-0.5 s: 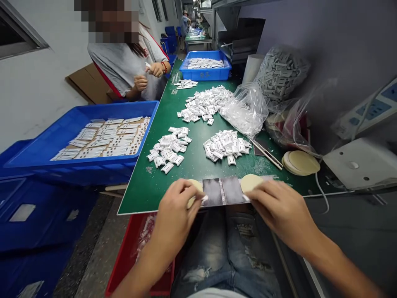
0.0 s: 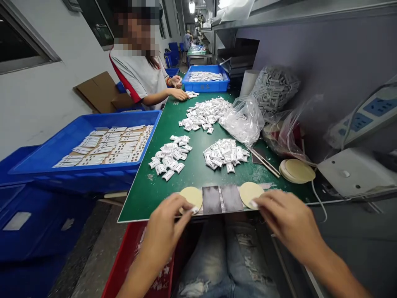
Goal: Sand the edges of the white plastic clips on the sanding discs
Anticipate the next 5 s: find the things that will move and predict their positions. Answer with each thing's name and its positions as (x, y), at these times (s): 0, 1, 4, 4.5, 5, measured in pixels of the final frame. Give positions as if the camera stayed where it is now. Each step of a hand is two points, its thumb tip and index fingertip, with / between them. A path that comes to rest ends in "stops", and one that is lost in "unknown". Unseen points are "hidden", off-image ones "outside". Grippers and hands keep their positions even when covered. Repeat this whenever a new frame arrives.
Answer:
white plastic clip: (194, 210) hidden (182, 183) (182, 174) (185, 183)
white plastic clip: (254, 204) (253, 192) hidden (257, 175) hidden
left hand: (195, 201)/(195, 204) (187, 195)/(195, 192) (188, 186)/(189, 183) (186, 179)/(185, 175) (188, 185)/(186, 183)
right hand: (255, 197)/(250, 195) (257, 196)/(253, 188) unknown

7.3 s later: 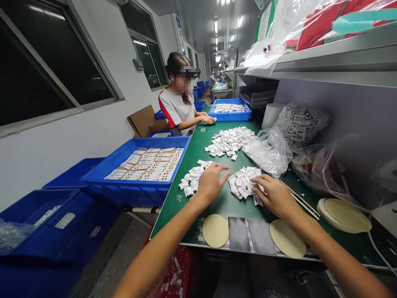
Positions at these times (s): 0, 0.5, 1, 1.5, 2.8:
white plastic clip: hidden hidden (195, 160) (192, 158) (198, 227)
white plastic clip: hidden hidden (215, 163) (262, 189) (284, 238)
left hand: (229, 173)/(230, 170) (208, 166)/(209, 167) (200, 160)/(198, 159) (195, 157)/(194, 158) (201, 227)/(197, 225)
right hand: (254, 186)/(250, 182) (211, 167)/(213, 162) (211, 159)/(213, 157) (258, 185)/(258, 177) (279, 244)/(277, 234)

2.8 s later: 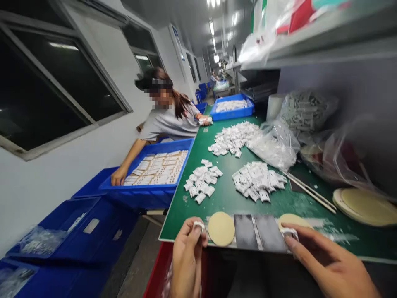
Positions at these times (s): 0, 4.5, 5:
white plastic clip: (199, 226) (191, 212) (189, 213)
left hand: (201, 225)/(199, 224) (191, 213)/(189, 208) (190, 213)/(189, 208)

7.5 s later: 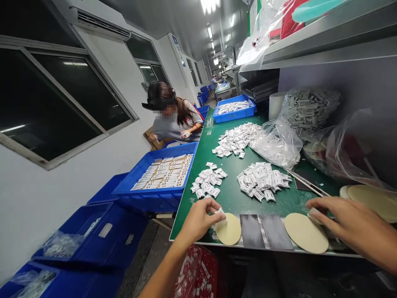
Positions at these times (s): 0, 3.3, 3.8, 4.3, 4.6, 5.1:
white plastic clip: (220, 213) (233, 234) (247, 214) (223, 231) (205, 204) (233, 191)
white plastic clip: (313, 214) hidden (276, 218) (322, 243) (321, 209) (281, 193)
left hand: (227, 222)/(223, 218) (230, 228)/(226, 221) (254, 213)/(251, 209) (225, 231)/(224, 229) (214, 212)/(214, 209) (240, 194)/(239, 191)

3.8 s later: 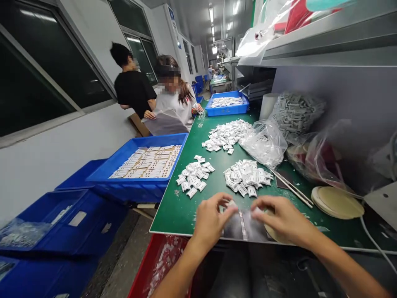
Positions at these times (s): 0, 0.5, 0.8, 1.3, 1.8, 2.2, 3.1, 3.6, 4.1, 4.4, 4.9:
white plastic clip: (231, 205) (207, 220) (191, 195) (221, 183) hidden hidden hidden hidden hidden hidden hidden
white plastic clip: (257, 210) (293, 234) (297, 204) (265, 188) (248, 174) hidden hidden hidden hidden hidden hidden
white plastic clip: hidden hidden hidden hidden hidden hidden (196, 158) (203, 172) (189, 222) (187, 224) (202, 215)
white plastic clip: hidden hidden hidden hidden hidden hidden (258, 197) (299, 236) (279, 178) (274, 175) (284, 215)
left hand: (238, 205)/(236, 201) (209, 220)/(209, 219) (200, 202)/(200, 199) (228, 187)/(226, 184) (209, 160)/(209, 157) (208, 161)/(206, 160) (196, 150)/(197, 150) (209, 175)/(207, 170) (192, 221)/(188, 217) (191, 223)/(186, 219) (200, 217)/(202, 210)
right hand: (254, 206)/(254, 205) (282, 228)/(280, 225) (289, 206)/(289, 206) (262, 192)/(259, 192) (244, 175)/(240, 168) (211, 172)/(214, 169) (256, 198)/(256, 195) (302, 240)/(287, 226) (277, 182)/(272, 179) (275, 177)/(268, 173) (280, 217)/(274, 205)

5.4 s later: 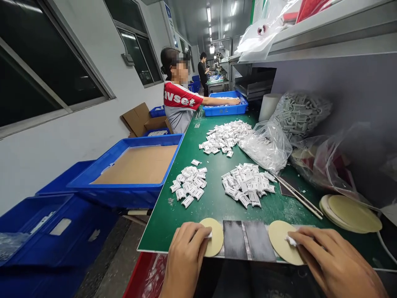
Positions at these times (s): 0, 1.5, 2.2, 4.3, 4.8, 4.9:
white plastic clip: (208, 235) (181, 266) (204, 236) (199, 238) (206, 228) (205, 231)
white plastic clip: (292, 240) (317, 270) (303, 251) hidden (296, 240) (296, 244)
left hand: (205, 235)/(212, 232) (186, 261)/(190, 255) (200, 238)/(205, 234) (197, 245)/(205, 235) (201, 234)/(206, 230) (201, 234)/(207, 231)
right hand: (301, 250)/(290, 236) (329, 273)/(312, 251) (312, 265)/(303, 248) unknown

